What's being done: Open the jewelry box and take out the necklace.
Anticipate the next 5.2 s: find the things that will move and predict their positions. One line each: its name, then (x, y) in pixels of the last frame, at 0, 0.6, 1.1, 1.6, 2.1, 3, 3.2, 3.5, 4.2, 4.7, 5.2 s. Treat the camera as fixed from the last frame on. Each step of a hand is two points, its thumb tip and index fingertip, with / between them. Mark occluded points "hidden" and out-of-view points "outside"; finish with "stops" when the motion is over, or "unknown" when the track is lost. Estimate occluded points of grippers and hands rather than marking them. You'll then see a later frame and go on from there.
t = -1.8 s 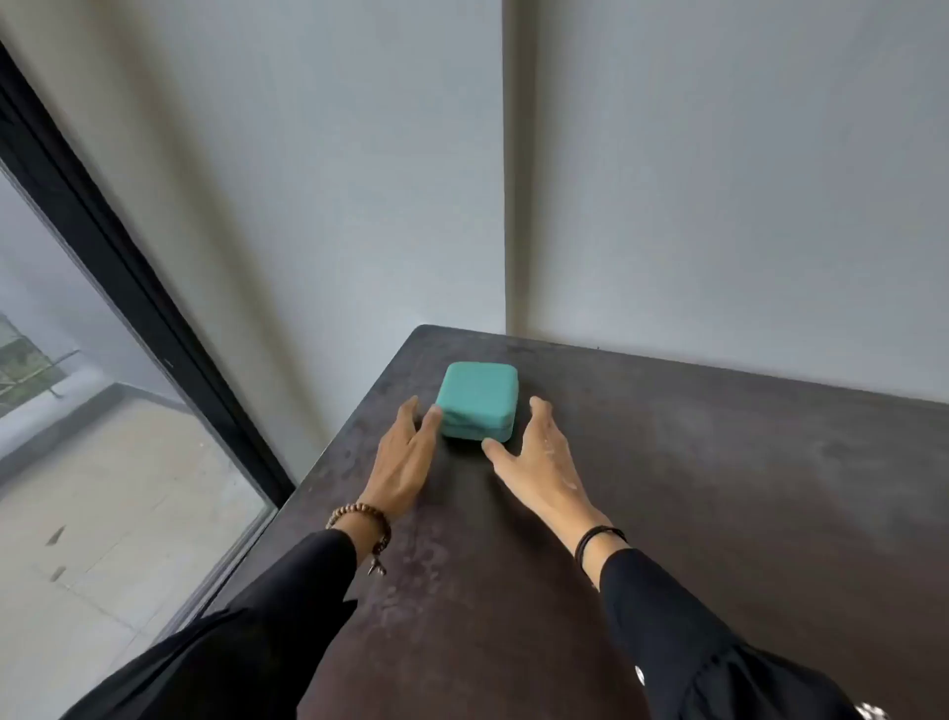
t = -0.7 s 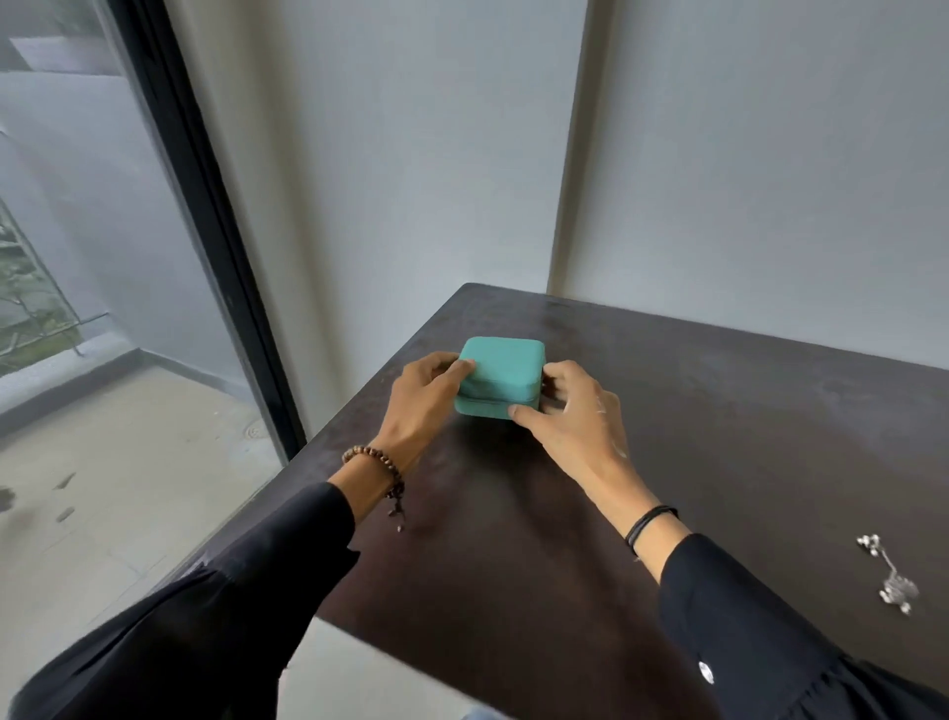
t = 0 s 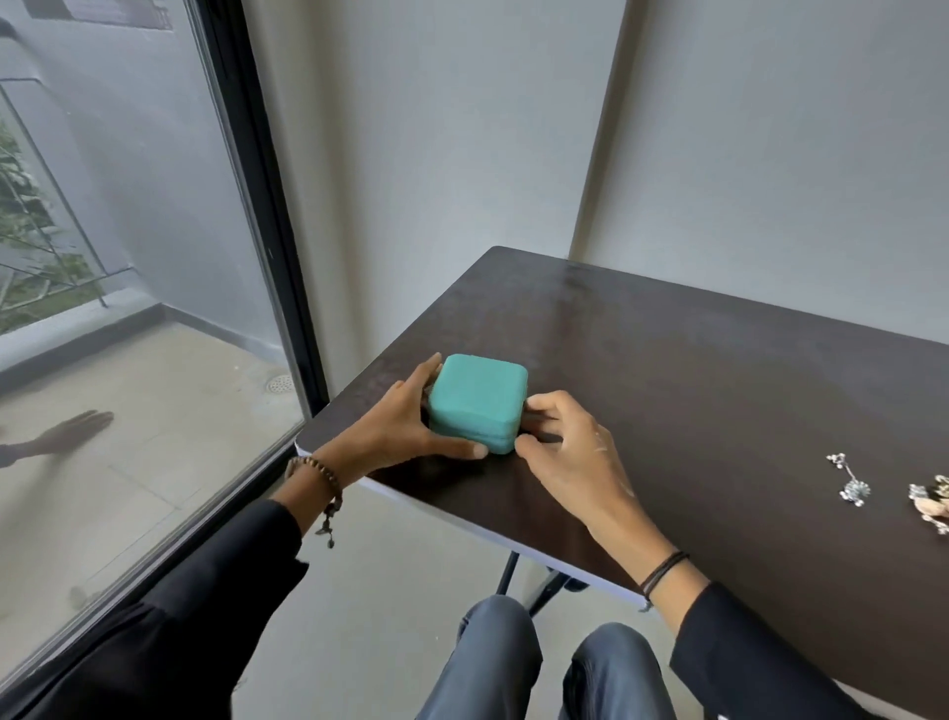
teal jewelry box: (477, 401) (492, 405) (487, 396) (462, 390) (449, 389) (484, 411) (482, 412) (487, 398) (488, 387) (487, 385) (501, 379)
left hand: (482, 459)/(446, 359) (496, 440)/(493, 379) (497, 428)/(481, 369) (500, 433)/(476, 364) (482, 430)/(464, 362) (490, 459)/(460, 352) (481, 446)/(462, 358) (490, 355)/(477, 362) (459, 335)/(451, 372) (461, 332)/(456, 370) (463, 338)/(453, 339)
right hand: (522, 440)/(522, 406) (543, 373)/(520, 377) (545, 380)/(547, 397) (481, 414)/(469, 420) (447, 393)/(442, 394) (483, 355)/(492, 365) (530, 362)/(528, 371) (534, 410)/(532, 396) (511, 363)/(525, 390) (518, 334)/(516, 338) (523, 306)/(522, 311)

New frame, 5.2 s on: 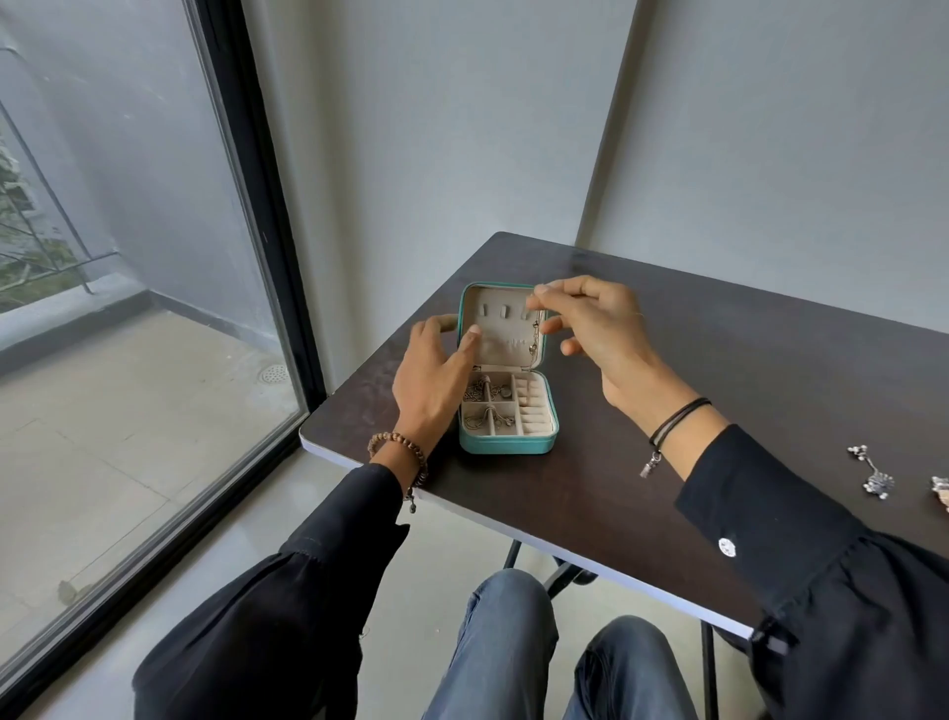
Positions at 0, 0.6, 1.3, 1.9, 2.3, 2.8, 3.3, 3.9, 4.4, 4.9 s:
gold necklace with ring pendant: (534, 336) (671, 382) (901, 493) outside outside outside outside (806, 500) stops
left hand: (477, 324)/(465, 324) (629, 234)/(663, 292) (825, 243)/(802, 302) outside/(917, 334) (903, 363)/(882, 396) outside outside (788, 402)/(784, 392) (747, 393)/(752, 382) (622, 382)/(628, 371)
right hand: (542, 290)/(541, 295) (671, 267)/(663, 271) (914, 276)/(899, 297) (944, 345)/(914, 359) outside outside outside (807, 393)/(804, 401) (775, 387)/(771, 389) (640, 372)/(643, 376)

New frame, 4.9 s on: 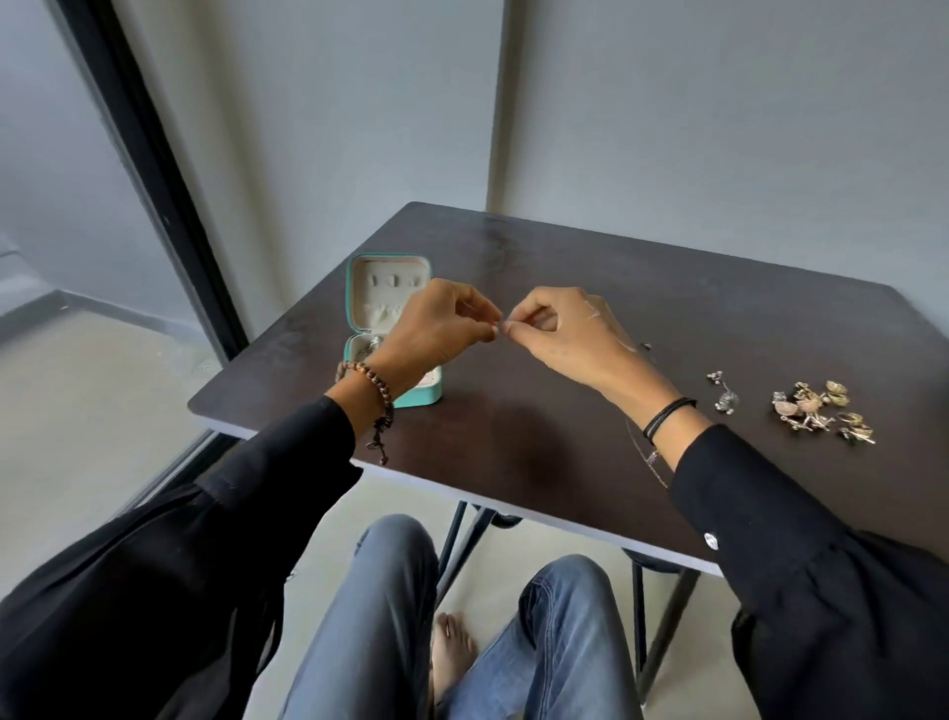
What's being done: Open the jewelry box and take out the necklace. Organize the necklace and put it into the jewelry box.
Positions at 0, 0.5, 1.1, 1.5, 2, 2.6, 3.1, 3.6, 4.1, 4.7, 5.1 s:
short silver necklace with small pendant: hidden hidden (349, 358) (347, 356) (404, 315) (465, 335) (530, 338) (558, 356) (582, 390) (572, 395) (565, 381)
left hand: (495, 332)/(499, 321) (343, 354)/(347, 340) (350, 353)/(347, 345) (350, 349)/(349, 342) (396, 285)/(413, 304) (474, 265)/(473, 281) (511, 217)/(510, 237) (545, 256)/(534, 251) (586, 302)/(578, 309) (559, 334)/(563, 336) (525, 325)/(534, 319)
right hand: (505, 320)/(509, 324) (367, 351)/(370, 347) (363, 377)/(364, 366) (358, 361)/(360, 353) (419, 289)/(416, 275) (516, 253)/(510, 250) (551, 283)/(554, 282) (580, 245)/(581, 250) (598, 292)/(595, 298) (587, 327)/(583, 318) (548, 323)/(546, 314)

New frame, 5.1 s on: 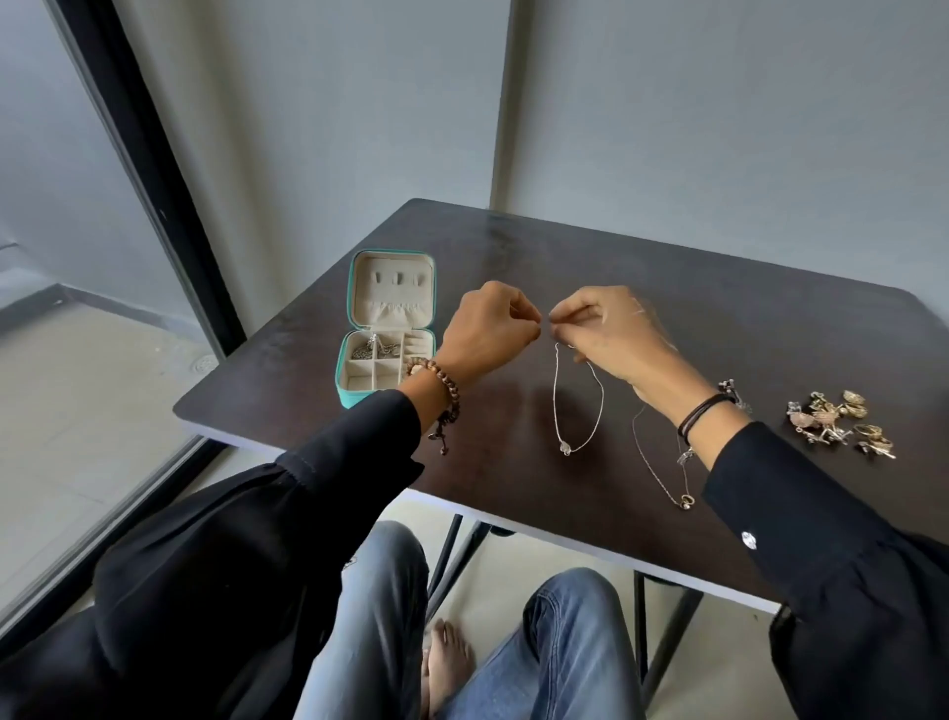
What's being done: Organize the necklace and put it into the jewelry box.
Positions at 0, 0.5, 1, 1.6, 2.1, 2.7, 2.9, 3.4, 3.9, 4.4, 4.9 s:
long silver necklace with round pendant: hidden hidden (348, 340) (357, 336) (417, 312) (439, 303) (442, 311) (528, 306) (518, 344) (522, 371) (512, 375)
left hand: (528, 329)/(538, 322) (362, 334)/(371, 328) (340, 339)/(328, 347) (327, 330)/(330, 325) (431, 267)/(432, 284) (469, 175)/(475, 206) (486, 134)/(492, 168) (539, 88)/(514, 147) (554, 106)/(531, 163) (544, 161)/(533, 186) (511, 288)/(511, 294)
right hand: (552, 327)/(551, 318) (393, 344)/(391, 337) (379, 342)/(356, 332) (380, 318)/(365, 321) (448, 243)/(443, 235) (499, 218)/(489, 224) (525, 177)/(512, 174) (564, 111)/(576, 136) (580, 102)/(578, 137) (559, 152)/(549, 182) (528, 280)/(524, 285)

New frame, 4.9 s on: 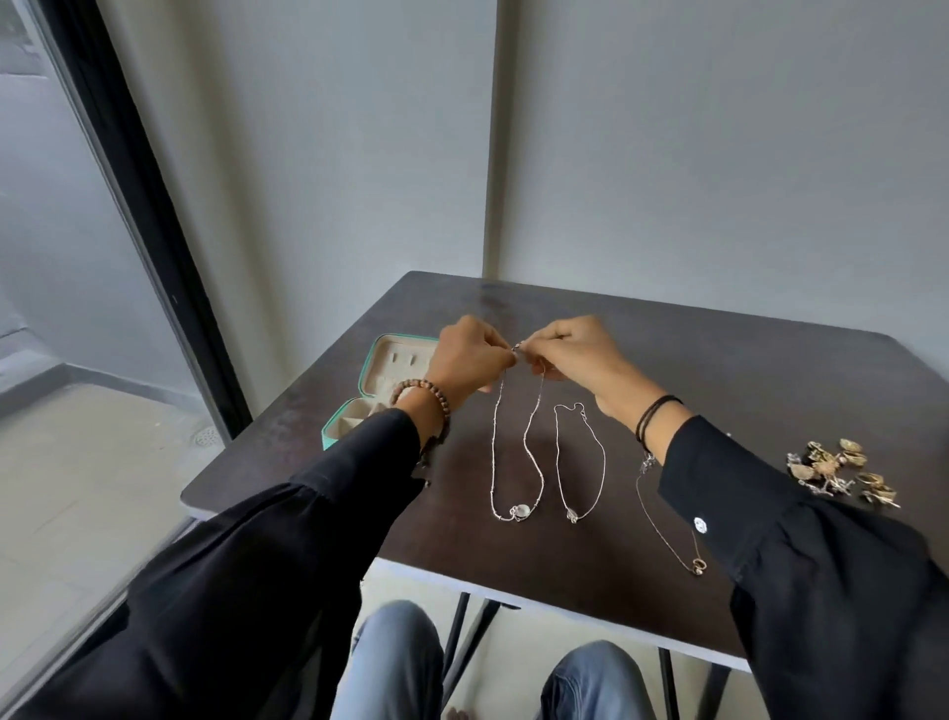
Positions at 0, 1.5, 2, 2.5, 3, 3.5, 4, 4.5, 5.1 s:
gold necklace with ring pendant: (667, 520) (667, 520) (674, 492) (682, 495) (703, 488) (756, 413) (765, 396) (756, 418) (734, 440)
left hand: (510, 358)/(510, 364) (643, 417)/(641, 411) (635, 416)/(635, 410) (649, 420)/(654, 393) (695, 368)/(682, 389) (692, 398)/(687, 421) (713, 480)/(707, 473) (716, 491)/(722, 473) (700, 508)/(705, 517)
right hand: (525, 350)/(522, 355) (677, 409)/(673, 407) (649, 403)/(652, 406) (652, 396)/(660, 393) (709, 363)/(697, 368) (742, 295)/(729, 294) (773, 270)/(759, 262) (763, 298)/(753, 288) (742, 309)/(730, 311)

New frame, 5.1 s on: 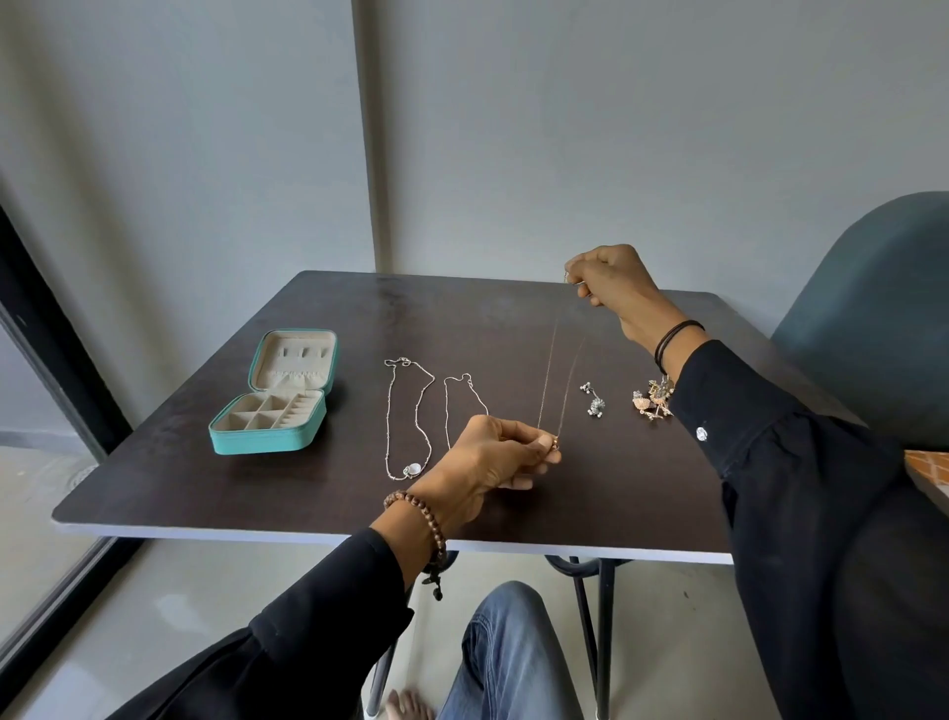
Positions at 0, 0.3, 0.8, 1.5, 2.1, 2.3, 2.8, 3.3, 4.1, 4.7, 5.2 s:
gold necklace with ring pendant: (559, 374) (560, 371) (554, 363) (554, 390) (564, 422) (559, 421) (557, 426) (557, 430) (556, 444) stops
short silver necklace with small pendant: (464, 401) (464, 401) (464, 401) (464, 401) (464, 401) (464, 401) (464, 401) (464, 401) (444, 416) (438, 424) (491, 345)
left hand: (554, 439)/(558, 445) (543, 431)/(559, 430) (560, 415)/(562, 426) (559, 454)/(537, 436) (578, 492)/(582, 490) (593, 488)/(563, 490) (581, 486)/(577, 491) (582, 480)/(563, 477) (466, 435)/(466, 440) (452, 356)/(431, 323) (497, 380)/(504, 390)
right hand: (578, 275)/(568, 278) (563, 280)/(555, 275) (564, 278)/(556, 273) (564, 300)/(554, 291) (559, 346)/(541, 345) (563, 357)/(539, 357) (558, 367)/(538, 367) (549, 365)/(534, 364) (470, 388)/(482, 388) (464, 324)/(461, 327) (518, 238)/(501, 240)

